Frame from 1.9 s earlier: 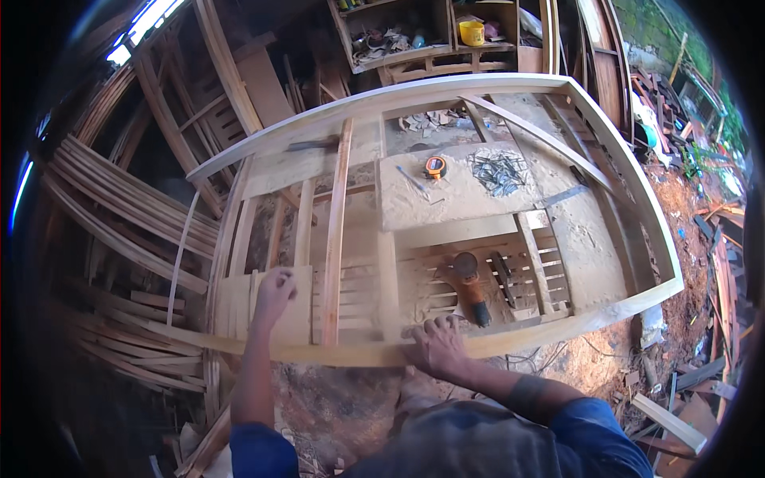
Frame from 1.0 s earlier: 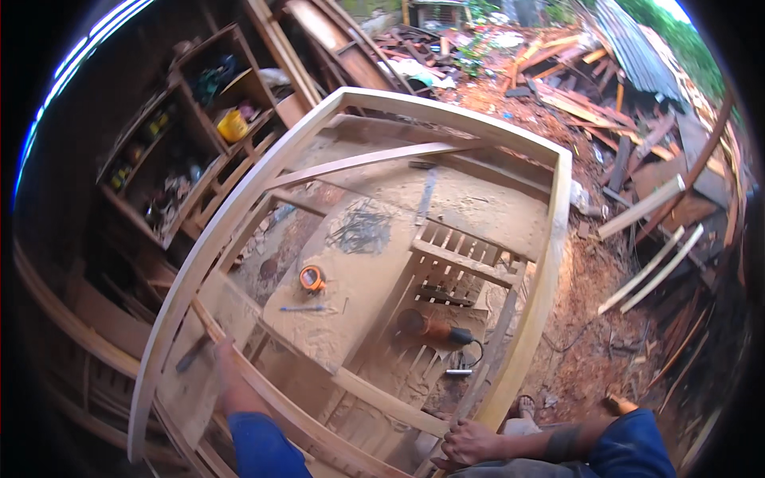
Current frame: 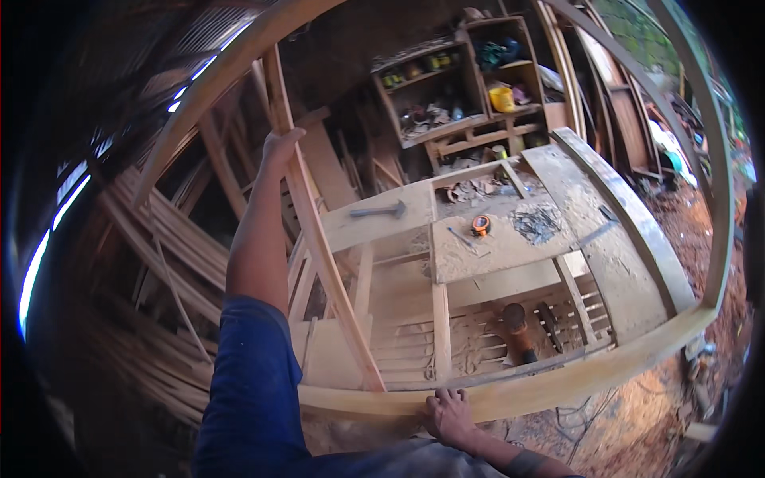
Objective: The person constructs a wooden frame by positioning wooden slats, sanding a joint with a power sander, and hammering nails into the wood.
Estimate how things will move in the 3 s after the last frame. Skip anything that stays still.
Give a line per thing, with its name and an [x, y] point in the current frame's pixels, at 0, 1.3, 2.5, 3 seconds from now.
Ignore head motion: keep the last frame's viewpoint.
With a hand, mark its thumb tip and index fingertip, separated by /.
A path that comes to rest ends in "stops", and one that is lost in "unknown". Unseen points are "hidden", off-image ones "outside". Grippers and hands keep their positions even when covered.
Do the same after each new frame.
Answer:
large wooden door frame: [406, 227] [301, 395] [208, 348] [169, 293]
left hand: [303, 130]/[298, 133] outside [147, 376]/[152, 377] [106, 283]/[107, 282]
right hand: [420, 415]/[433, 404] [443, 414]/[475, 412] [278, 415]/[300, 430] [251, 392]/[259, 411]

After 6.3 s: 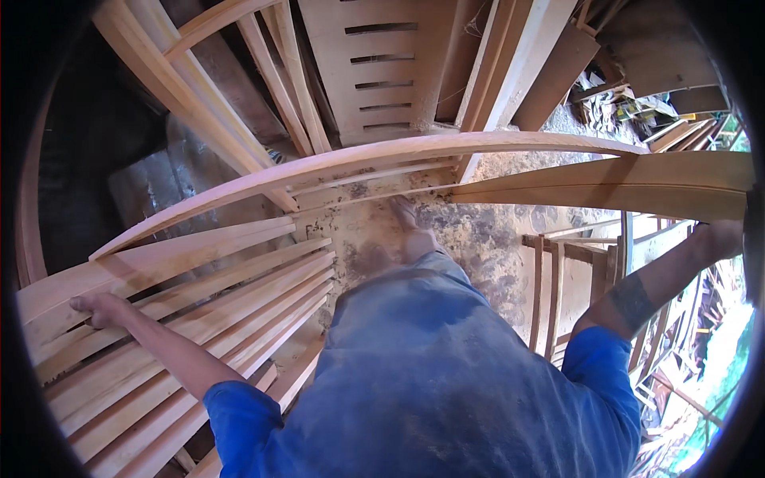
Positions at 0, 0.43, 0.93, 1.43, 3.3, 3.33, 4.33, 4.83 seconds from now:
large wooden door frame: [382, 161] [374, 113] [323, 148] [340, 64] outside outside outside outside
long pale rebated plank: [191, 299] [191, 299] [191, 299] [191, 299] hidden hidden [72, 295] [127, 100]
left hand: [74, 297]/[92, 307] [70, 300]/[92, 308] [65, 262]/[77, 275] [68, 248]/[79, 264] [130, 88]/[116, 110] [127, 94]/[115, 114] [302, 353]/[304, 350] [221, 314]/[218, 296]

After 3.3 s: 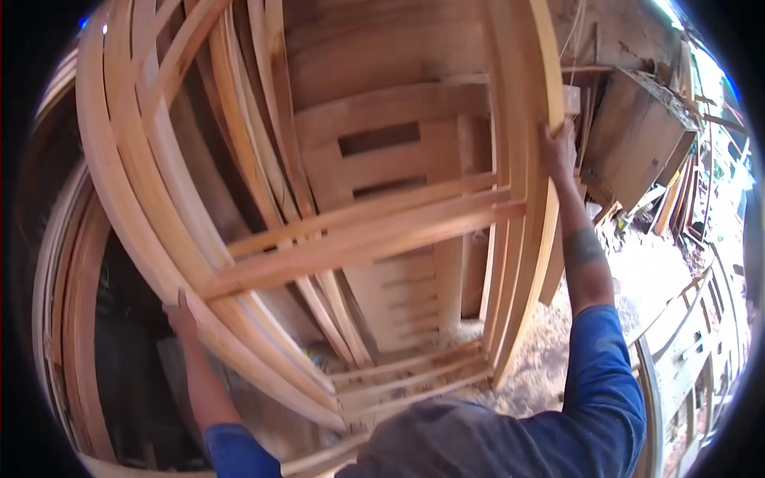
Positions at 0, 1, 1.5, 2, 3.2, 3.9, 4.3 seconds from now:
large wooden door frame: [359, 247] [350, 206] stops
long pale rebated plank: hidden [115, 434] [195, 349] [649, 308] hidden hidden [677, 432]
left hand: [179, 290]/[166, 299] outside outside outside/[484, 461] unknown
right hand: [541, 124]/[561, 126] outside/[156, 464] outside [588, 467]/[577, 459] unknown

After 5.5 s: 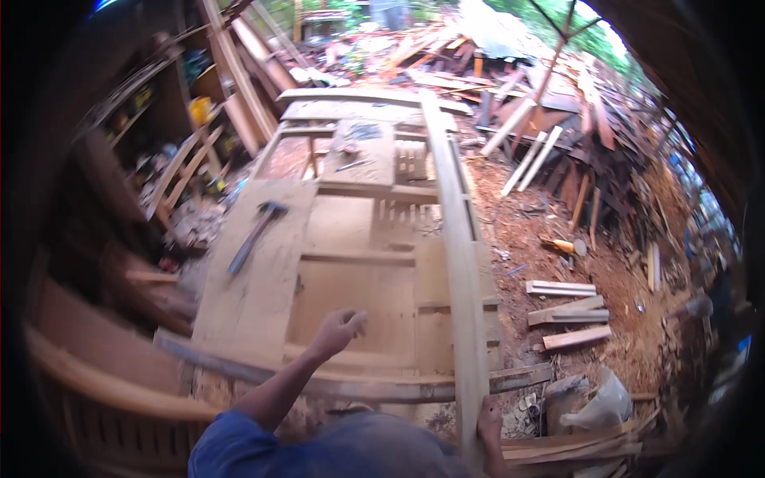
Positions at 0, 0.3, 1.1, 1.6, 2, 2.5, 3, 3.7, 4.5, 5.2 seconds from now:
long pale rebated plank: [460, 251] [488, 270] hidden hidden hidden hidden hidden [491, 271] stops
long pinkish rebated plank: hidden hidden hidden hidden hidden hidden hidden [83, 406] [235, 273] [320, 229]
left hand: [365, 310]/[366, 319] [338, 446]/[339, 444] unknown
right hand: [489, 398]/[487, 408] [495, 392]/[488, 390] outside unknown

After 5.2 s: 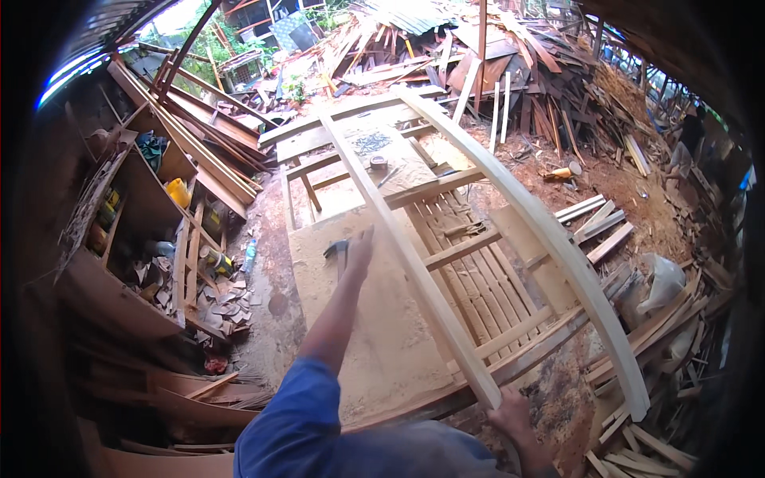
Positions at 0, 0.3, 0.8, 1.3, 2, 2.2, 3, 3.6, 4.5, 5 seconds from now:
long pinkish rebated plank: [400, 245] [428, 300] [465, 348] [417, 349] [492, 259] [492, 259] [492, 259] [322, 156] [320, 181] [313, 189]
left hand: [371, 227]/[369, 231] [369, 353]/[372, 352] outside outside [234, 401]/[237, 401] [234, 378]/[239, 378] [215, 288]/[216, 296] [231, 154]/[233, 159] [287, 117]/[286, 120] [344, 106]/[342, 110]
right hand: [484, 407]/[498, 396] [497, 399]/[505, 393] [541, 440]/[525, 452] [519, 452]/[514, 446] [512, 461]/[519, 468] [402, 364]/[411, 361] [235, 199]/[240, 201] [300, 115]/[307, 109] [313, 117]/[313, 116] [358, 94]/[358, 96]

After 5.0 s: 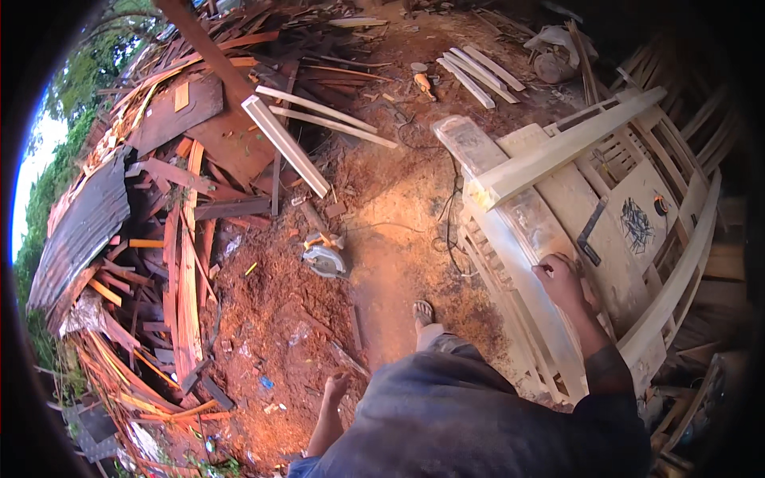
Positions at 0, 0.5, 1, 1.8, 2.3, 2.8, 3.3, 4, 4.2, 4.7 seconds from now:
short pale rebated plank: [484, 74] [484, 74] [484, 74] [484, 74] [484, 74] [480, 68] [478, 51] [481, 33] [513, 9] [504, 54]
left hand: [347, 372]/[350, 376] [325, 282]/[326, 290] [336, 127]/[334, 131] [447, 63]/[444, 66] [475, 96]/[472, 98] [471, 62]/[469, 65] [460, 84]/[460, 85] [484, 24]/[487, 27] [507, 12]/[514, 19] [503, 46]/[508, 53]
right hand: [534, 271]/[544, 269] [494, 211]/[504, 188] [484, 133]/[496, 138] [486, 86]/[494, 94] [494, 93]/[499, 97] [508, 102]/[511, 97] [486, 61]/[489, 70] [493, 56]/[503, 66] [482, 64]/[496, 71] [445, 13]/outside

